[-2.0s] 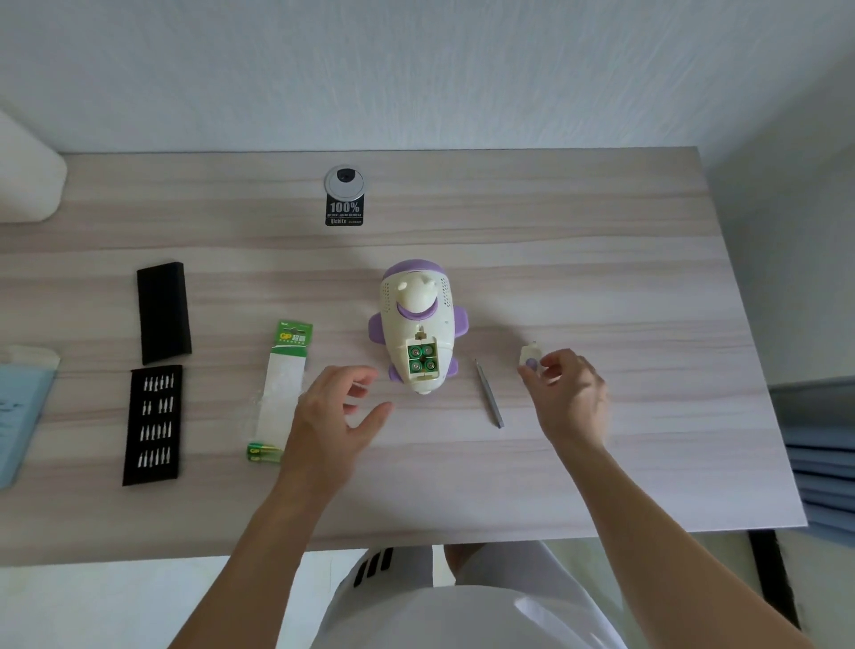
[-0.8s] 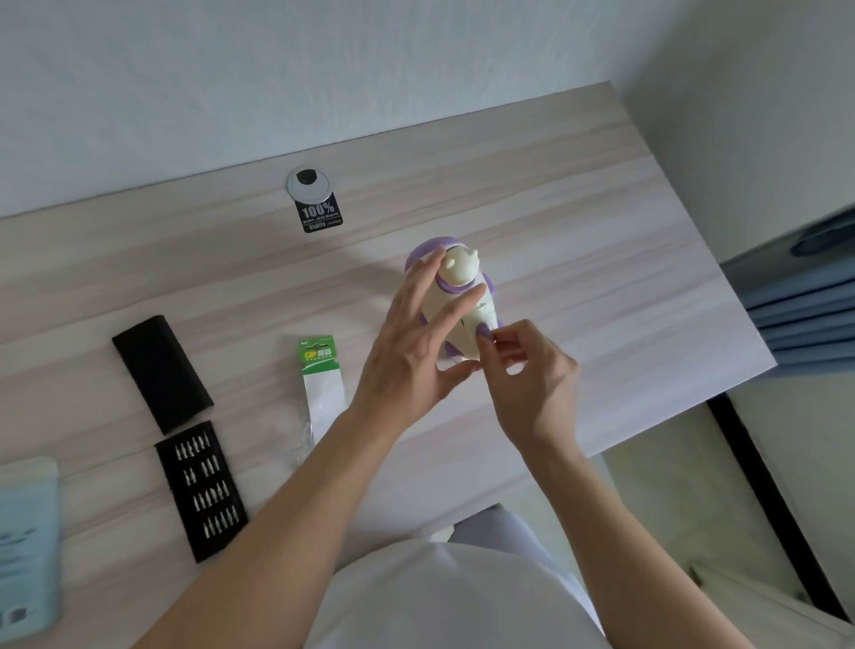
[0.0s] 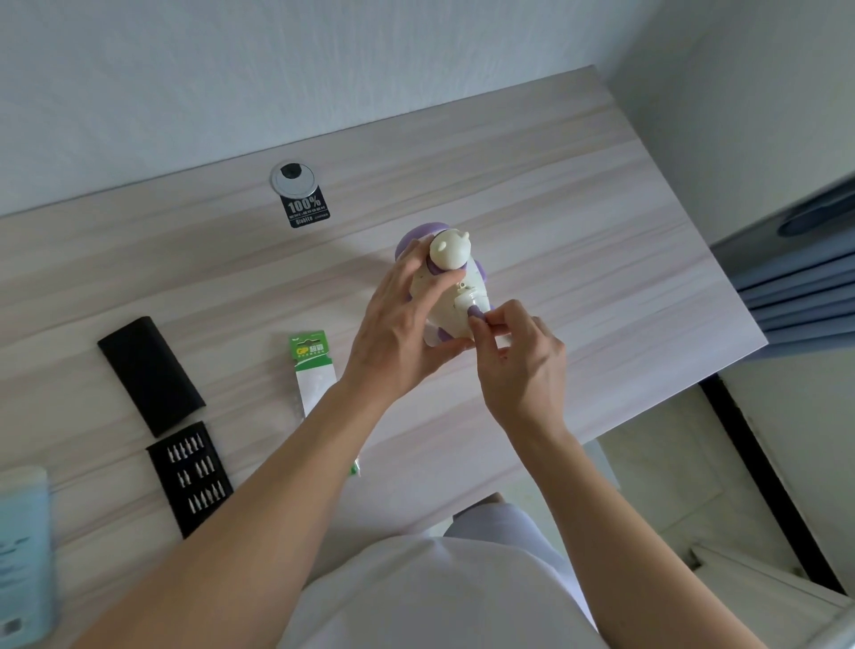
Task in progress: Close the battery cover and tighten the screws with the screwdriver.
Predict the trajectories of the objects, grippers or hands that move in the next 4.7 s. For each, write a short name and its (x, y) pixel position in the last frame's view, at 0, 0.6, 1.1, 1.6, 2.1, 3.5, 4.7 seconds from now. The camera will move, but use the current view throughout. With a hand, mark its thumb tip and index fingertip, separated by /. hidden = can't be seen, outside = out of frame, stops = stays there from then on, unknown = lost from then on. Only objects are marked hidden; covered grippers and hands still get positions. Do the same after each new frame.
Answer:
left hand: (476, 332)/(458, 272) (483, 313)/(469, 280) (486, 321)/(467, 281) (480, 322)/(465, 282) (485, 319)/(471, 279) (480, 319)/(466, 271) (470, 294)/(447, 240)
right hand: (479, 316)/(490, 331) (484, 312)/(498, 330) (482, 317)/(481, 318) (485, 319)/(491, 328) (483, 312)/(484, 297) (483, 311)/(479, 300) (467, 312)/(495, 331)

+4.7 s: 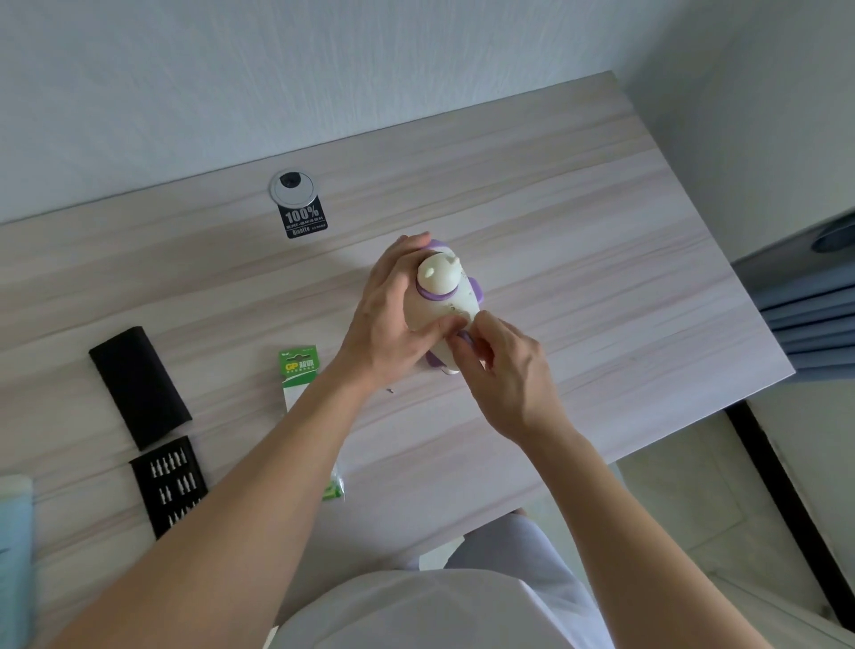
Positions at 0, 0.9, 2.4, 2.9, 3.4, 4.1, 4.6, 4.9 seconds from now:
left hand: (460, 318)/(439, 258) (437, 297)/(439, 258) (431, 300)/(435, 259) (445, 320)/(426, 247) (368, 356)/(358, 339) (397, 397)/(391, 392) (389, 402)/(388, 399) (385, 396)/(385, 407)
right hand: (456, 336)/(484, 359) (464, 332)/(476, 358) (446, 336)/(465, 357) (444, 344)/(467, 367) (533, 328)/(562, 347) (501, 363)/(521, 350) stops

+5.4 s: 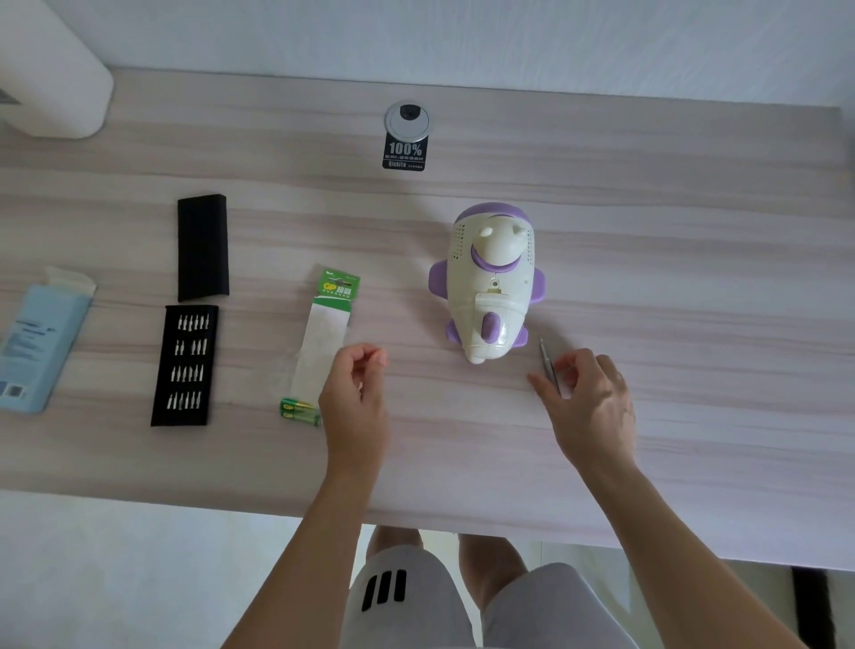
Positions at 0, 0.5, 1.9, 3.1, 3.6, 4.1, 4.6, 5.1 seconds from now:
silver screwdriver: (549, 369) (601, 335) (622, 384) (556, 371) (542, 387) (542, 358) (524, 338) (511, 344)
tiny metal screw: hidden (407, 306) (519, 340) (479, 331) (465, 343) (512, 303) (499, 286) (503, 287)
left hand: (376, 355)/(383, 358) (405, 323)/(408, 306) (529, 360)/(546, 355) (477, 349)/(481, 352) (456, 366)/(461, 361) (445, 283)/(450, 252) (486, 314)/(481, 218) (486, 318)/(482, 220)
right hand: (536, 377)/(559, 378) (608, 352)/(602, 341) (523, 363)/(524, 336) (485, 342)/(484, 324) (476, 351)/(472, 343) (521, 312)/(516, 316) (519, 298)/(511, 292) (531, 306)/(515, 292)

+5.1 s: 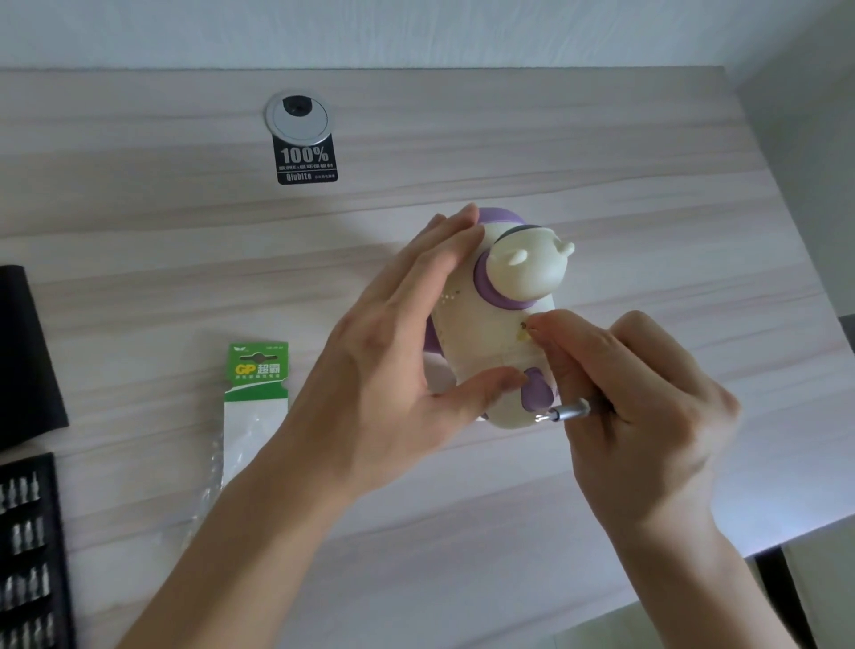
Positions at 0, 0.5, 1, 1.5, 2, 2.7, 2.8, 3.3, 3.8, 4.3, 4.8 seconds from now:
silver screwdriver: (573, 409) (568, 410) (578, 414) (658, 379) (629, 357) (696, 313) (696, 315) (684, 332) (650, 327) (637, 324) (636, 321)
left hand: (521, 378)/(477, 236) (516, 379)/(474, 238) (519, 377)/(467, 249) (494, 393)/(509, 330) (494, 391)/(521, 315) (491, 389)/(517, 312) (493, 391)/(519, 309) (528, 375)/(472, 242) (546, 348)/(492, 224) (544, 349)/(488, 228) (544, 351)/(485, 227)
right hand: (567, 342)/(545, 328) (553, 338)/(541, 325) (556, 331)/(539, 318) (585, 350)/(588, 339) (629, 377)/(607, 346) (710, 307)/(664, 304) (710, 307)/(665, 308) (677, 317)/(664, 321) (645, 313)/(634, 310) (623, 309)/(616, 316) (619, 308)/(609, 306)

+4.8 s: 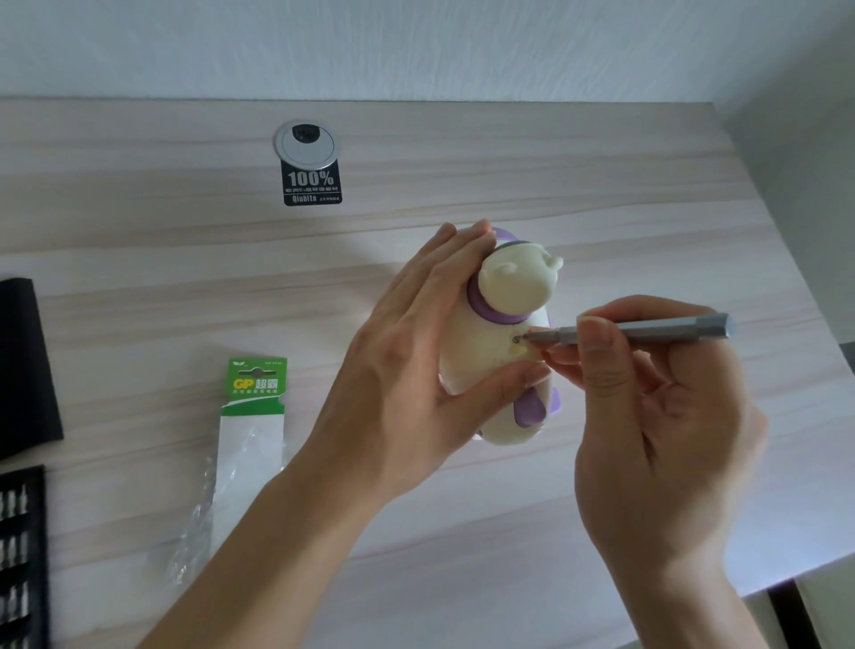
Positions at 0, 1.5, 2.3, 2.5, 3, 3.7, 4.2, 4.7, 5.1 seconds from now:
silver screwdriver: (628, 332) (593, 325) (597, 317) (591, 320) (602, 314) (595, 316) (582, 316) stops
left hand: (540, 365)/(482, 245) (535, 363)/(489, 244) (541, 368)/(488, 238) (540, 368)/(488, 241) (544, 365)/(490, 235) (543, 365)/(493, 239) (537, 363)/(492, 239) (540, 364)/(497, 240) (539, 361)/(500, 240)
right hand: (611, 320)/(602, 317) (568, 327)/(605, 346) (544, 313)/(630, 348) (548, 325)/(587, 331) (545, 288)/(628, 347) (557, 331)/(596, 335) (551, 320)/(590, 332) (562, 309)/(595, 306) (562, 302)/(577, 294)

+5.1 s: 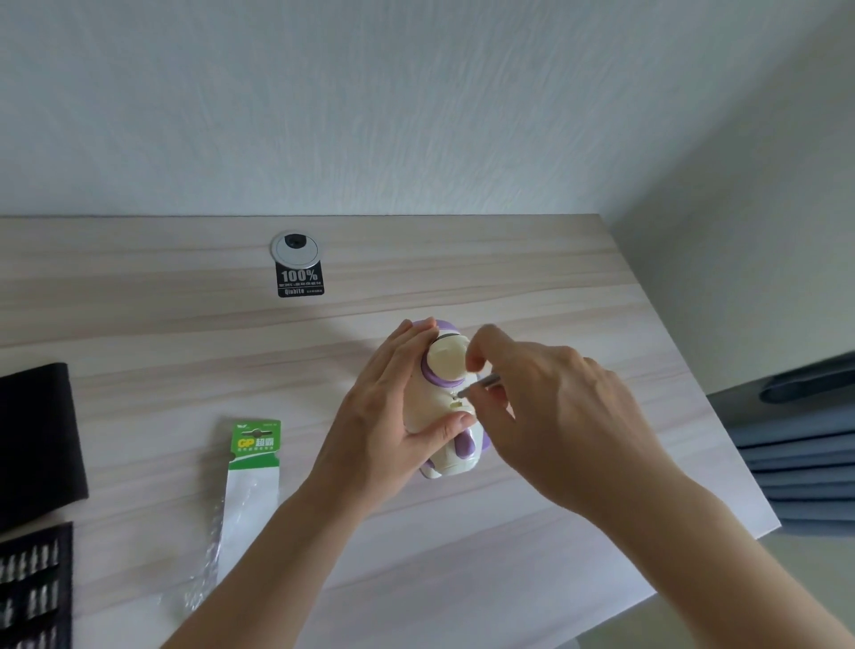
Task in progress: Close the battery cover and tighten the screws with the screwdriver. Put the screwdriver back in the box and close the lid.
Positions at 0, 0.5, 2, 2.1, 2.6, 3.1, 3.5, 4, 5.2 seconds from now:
white and purple toy airplane: (444, 397) (445, 399) (442, 398) (442, 400) (442, 399) (444, 398) (447, 400) (463, 405) (600, 449)
silver screwdriver: (486, 383) (493, 388) (470, 388) (464, 393) (469, 392) (480, 386) (472, 392) (542, 395) (540, 626)
left hand: (467, 412)/(441, 334) (470, 415)/(440, 332) (468, 413)/(435, 335) (464, 414)/(431, 336) (466, 413)/(430, 335) (466, 412)/(432, 335) (469, 416)/(438, 327) (481, 435)/(485, 353) (520, 640)/(521, 603)
right hand: (474, 376)/(482, 371) (478, 387)/(497, 386) (468, 387)/(488, 382) (458, 369)/(507, 382) (466, 377)/(509, 384) (480, 394)/(502, 393) (474, 362)/(521, 392) (554, 379)/(531, 406) (557, 617)/(535, 615)

